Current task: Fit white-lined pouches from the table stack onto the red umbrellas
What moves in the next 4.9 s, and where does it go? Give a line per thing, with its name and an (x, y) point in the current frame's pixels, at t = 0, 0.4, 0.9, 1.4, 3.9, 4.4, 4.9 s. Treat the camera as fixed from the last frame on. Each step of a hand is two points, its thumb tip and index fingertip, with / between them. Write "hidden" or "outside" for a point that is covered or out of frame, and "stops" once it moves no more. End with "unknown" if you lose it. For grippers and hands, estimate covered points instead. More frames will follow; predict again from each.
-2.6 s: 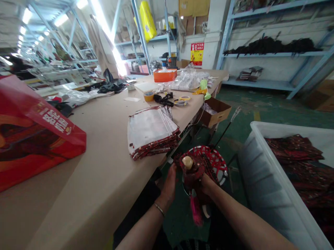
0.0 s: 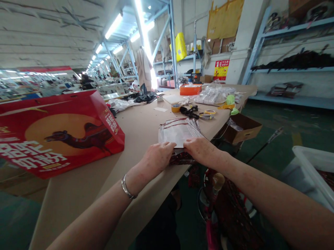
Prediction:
red patterned pouch with white lining: (176, 135) (173, 144) (173, 151) (180, 178) (233, 161) (238, 189) (243, 195)
left hand: (170, 151)/(173, 152) (185, 170)/(185, 164) (174, 171)/(180, 174) (179, 201)/(176, 203) (208, 168)/(209, 164) (185, 155)/(186, 154) (182, 147)/(182, 154)
right hand: (184, 149)/(186, 151) (181, 164)/(185, 161) (181, 166)/(187, 174) (214, 212)/(207, 212) (237, 166)/(231, 164) (239, 183)/(239, 182) (204, 146)/(199, 145)

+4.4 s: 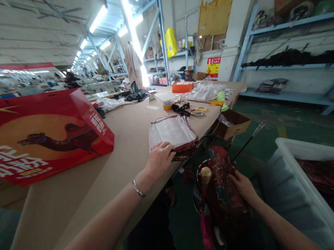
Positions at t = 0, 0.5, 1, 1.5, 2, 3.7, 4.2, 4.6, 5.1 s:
red patterned pouch with white lining: (170, 132) (168, 131) (165, 130) (165, 132) (167, 134) hidden (199, 185) (217, 161) (224, 176)
left hand: (174, 152)/(175, 151) (171, 145)/(171, 152) (165, 147)/(164, 150) (166, 146)/(166, 152) (157, 149)/(160, 149) unknown
right hand: (227, 176)/(227, 175) (191, 143)/(187, 142) (173, 143)/(173, 147) (173, 146)/(175, 149) (190, 134)/(185, 130) unknown

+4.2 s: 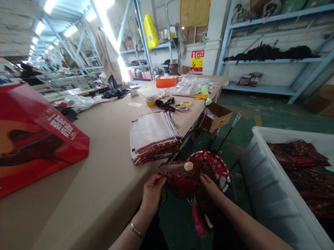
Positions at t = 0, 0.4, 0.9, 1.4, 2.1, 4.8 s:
red patterned pouch with white lining: (183, 181) (196, 156) (207, 168) (197, 193) stops
red patterned pouch with white lining: (153, 130) (153, 130) (153, 130) (150, 127) (156, 142) (229, 156)
left hand: (167, 176)/(166, 179) (162, 166)/(158, 162) (150, 145)/(152, 147) (147, 141)/(147, 145) (139, 158)/(138, 159) (142, 150)/(146, 146)

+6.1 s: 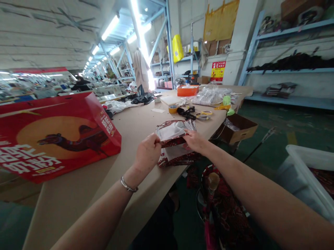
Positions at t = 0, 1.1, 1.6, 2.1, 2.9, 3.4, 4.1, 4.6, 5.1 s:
red patterned pouch with white lining: (171, 133) (224, 187) (212, 189) (218, 189) (205, 187) (271, 149) (232, 210) stops
red patterned pouch with white lining: (176, 151) (176, 151) (176, 151) (176, 151) (176, 151) (176, 151) (180, 138) (175, 136) (168, 128)
left hand: (157, 143)/(159, 144) (211, 175)/(209, 175) (209, 187)/(208, 189) (209, 186)/(204, 172) (192, 183)/(191, 181) (179, 152)/(179, 148) (174, 153)/(176, 156) (164, 147)/(165, 149) (157, 134)/(154, 135)
right hand: (183, 134)/(177, 132) (237, 174)/(226, 177) (213, 180)/(209, 181) (218, 187)/(213, 189) (220, 196)/(217, 182) (253, 145)/(247, 145) (191, 152)/(187, 147) (183, 135)/(180, 132) (182, 138)/(180, 128)

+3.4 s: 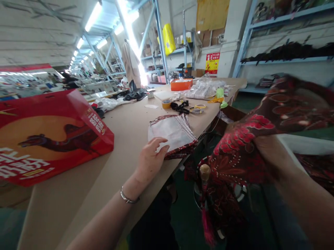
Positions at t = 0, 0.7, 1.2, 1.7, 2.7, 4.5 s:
red patterned pouch with white lining: (256, 139) (218, 198) (218, 198) (218, 198) (218, 198) hidden
red patterned pouch with white lining: (169, 132) (167, 131) (166, 131) (155, 123) (163, 188) (200, 171)
left hand: (168, 147)/(169, 143) (164, 148)/(167, 151) (154, 143)/(156, 144) (140, 129)/(138, 130) (158, 192)/(159, 192) (190, 175)/(192, 172)
right hand: (240, 136)/(234, 137) (180, 146)/(177, 141) (174, 130)/(171, 127) (171, 133)/(169, 122) (184, 179)/(181, 181) unknown

